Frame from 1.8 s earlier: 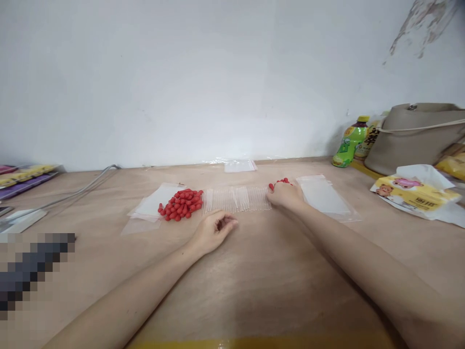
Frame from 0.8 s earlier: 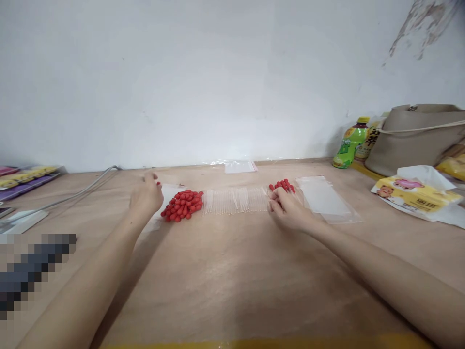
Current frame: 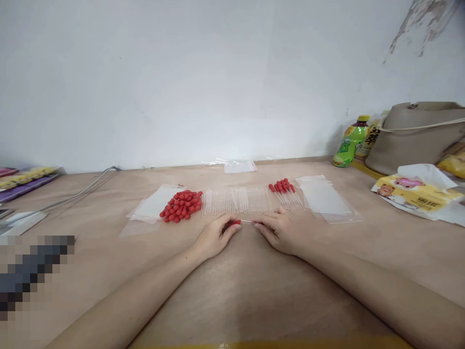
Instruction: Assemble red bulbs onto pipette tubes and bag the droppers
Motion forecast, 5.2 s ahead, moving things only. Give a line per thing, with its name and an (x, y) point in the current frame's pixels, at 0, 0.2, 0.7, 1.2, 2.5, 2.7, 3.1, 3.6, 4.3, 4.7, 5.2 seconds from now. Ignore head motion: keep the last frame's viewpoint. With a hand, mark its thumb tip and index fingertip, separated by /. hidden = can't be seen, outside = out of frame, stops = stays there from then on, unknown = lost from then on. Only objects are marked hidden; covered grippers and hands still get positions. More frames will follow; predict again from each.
red rubber bulb: (235, 222) (237, 225) (238, 226) (237, 229) (237, 229) (255, 200) (285, 181) (281, 181) hidden hidden hidden
clear pipette tube: (248, 222) (250, 225) (251, 225) (250, 228) (252, 236) (267, 209) (291, 193) hidden hidden hidden hidden
clear pipette tube: hidden hidden hidden hidden hidden hidden hidden hidden (259, 198) (249, 216) (249, 218)
left hand: (239, 225)/(240, 226) (239, 227)/(243, 227) (240, 228)/(245, 227) (241, 231)/(244, 230) (242, 234)/(243, 218) (239, 231)/(238, 219) (240, 231)/(239, 230) (240, 231)/(239, 231) (239, 229)/(239, 230) (199, 187)/(200, 184) (202, 191)/(200, 191)
right hand: (260, 224)/(252, 224) (259, 224)/(251, 225) (261, 225)/(255, 221) (259, 226)/(257, 231) (259, 236)/(268, 247) (270, 212)/(276, 223) (286, 190)/(289, 196) (275, 192)/(279, 200) (263, 199)/(263, 200) (261, 218)/(254, 217) (260, 220)/(252, 218)

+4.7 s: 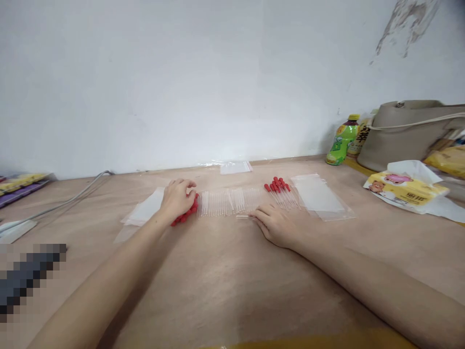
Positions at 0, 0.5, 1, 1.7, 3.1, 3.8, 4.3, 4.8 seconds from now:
red rubber bulb: hidden (195, 190) (188, 182) (222, 215) (229, 232) stops
clear pipette tube: (245, 216) (245, 218) (245, 218) (245, 217) (242, 228) stops
left hand: (195, 189)/(196, 186) (198, 193)/(196, 193) (192, 185)/(192, 182) (224, 219)/(219, 220) (234, 234)/(239, 234) (234, 234)/(236, 231) (234, 235)/(237, 235) (233, 232)/(236, 227)
right hand: (257, 218)/(250, 218) (256, 220)/(248, 219) (256, 220)/(249, 219) (256, 219)/(254, 221) (252, 226)/(248, 229) (252, 225)/(250, 230) (247, 228)/(254, 237) (244, 224)/(247, 235)

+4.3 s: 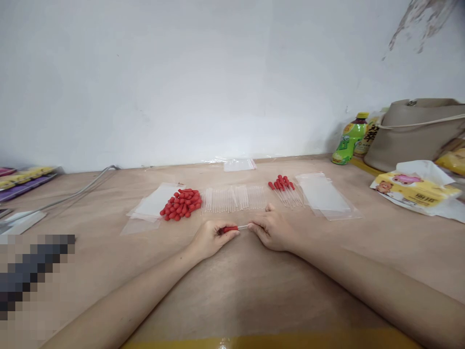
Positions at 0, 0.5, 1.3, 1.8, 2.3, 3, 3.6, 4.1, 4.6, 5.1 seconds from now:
red rubber bulb: (231, 229) (230, 225) (274, 175) (279, 179) hidden hidden hidden hidden hidden hidden
clear pipette tube: (245, 227) (244, 224) (282, 188) hidden hidden hidden hidden hidden hidden hidden
red rubber bulb: hidden hidden hidden hidden hidden hidden (168, 192) (230, 213) (235, 222) (235, 223)
clear pipette tube: hidden hidden hidden hidden (262, 199) (253, 210) (251, 211) (253, 210) (248, 218) (247, 223)
left hand: (238, 231)/(240, 231) (237, 229)/(240, 224) (233, 229)/(228, 229) (233, 229)/(230, 230) (234, 228)/(231, 230) (185, 187)/(181, 182) (176, 190)/(172, 191) (226, 216)/(230, 207) (237, 222)/(241, 223) (236, 226)/(241, 226)
right hand: (251, 225)/(257, 234) (248, 221)/(251, 232) (279, 184)/(283, 196) (276, 188)/(281, 192) (268, 196)/(271, 194) (261, 214)/(261, 216) (259, 214)/(263, 216) (260, 214)/(254, 211) (257, 219)/(252, 218) (254, 223)/(247, 222)

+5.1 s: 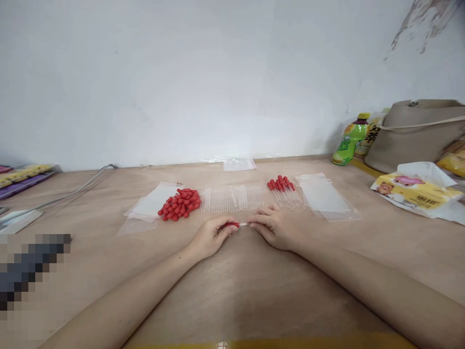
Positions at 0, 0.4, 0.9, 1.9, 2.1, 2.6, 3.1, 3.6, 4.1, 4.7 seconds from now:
red rubber bulb: (234, 224) (234, 225) (232, 224) (232, 227) (231, 227) (254, 191) (280, 179) hidden hidden hidden
clear pipette tube: (246, 224) (245, 224) (245, 223) (246, 227) (245, 227) (265, 201) (285, 191) hidden hidden hidden
clear pipette tube: hidden hidden hidden hidden hidden hidden hidden (262, 197) (256, 197) (248, 210)
left hand: (235, 227)/(240, 227) (235, 227)/(239, 228) (236, 227)/(239, 226) (237, 231)/(240, 228) (237, 231)/(240, 228) (232, 227)/(232, 212) (233, 227)/(234, 221) (232, 227)/(233, 223) (232, 227)/(233, 224) (184, 186)/(184, 183)
right hand: (253, 224)/(246, 223) (255, 223)/(248, 225) (255, 223)/(249, 225) (250, 226)/(252, 233) (250, 226)/(253, 233) (266, 201)/(270, 209) (278, 186)/(284, 193) (266, 194)/(269, 199) (260, 198)/(262, 199) (257, 214)/(251, 211)

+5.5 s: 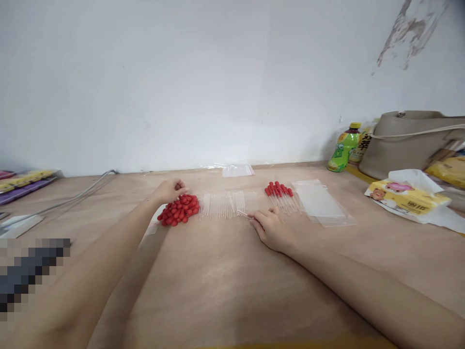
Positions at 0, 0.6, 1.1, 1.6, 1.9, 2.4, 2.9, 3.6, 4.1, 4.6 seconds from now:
red rubber bulb: (178, 185) (225, 223) (228, 221) (228, 222) (229, 229) (228, 231) (229, 233) (265, 185) (261, 189) (261, 189)
clear pipette tube: (245, 213) (244, 217) (242, 220) (241, 223) (242, 227) (242, 230) (242, 232) (272, 196) hidden hidden
left hand: (188, 188)/(184, 189) (229, 225)/(224, 223) (231, 224)/(229, 221) (233, 226)/(235, 224) (234, 230)/(237, 233) (235, 233)/(237, 233) (234, 235)/(237, 233) (232, 231)/(233, 232) stops
right hand: (253, 220)/(247, 218) (253, 221)/(249, 220) (253, 224)/(248, 223) (252, 226)/(247, 226) (252, 226)/(245, 228) (249, 228)/(249, 233) (244, 229)/(246, 240) (270, 198)/(276, 207) (266, 194)/(270, 196) (259, 199)/(263, 201)

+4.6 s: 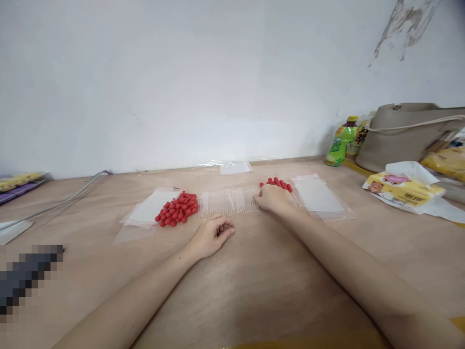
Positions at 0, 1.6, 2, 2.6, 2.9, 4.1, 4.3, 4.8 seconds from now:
red rubber bulb: hidden (179, 195) (202, 201) (225, 233) (227, 235) (232, 229) (233, 232) (231, 233)
clear pipette tube: (256, 201) (250, 216) (251, 215) (250, 215) (250, 214) (245, 228) stops
left hand: (233, 229)/(235, 230) (187, 192)/(180, 196) (198, 197)/(199, 201) (237, 236)/(234, 237) (235, 237)/(233, 238) (235, 232)/(235, 231) stops
right hand: (259, 195)/(262, 197) (261, 221)/(262, 221) (261, 220)/(263, 221) (260, 218)/(260, 217) (259, 219)/(255, 217) (255, 230)/(251, 232) stops

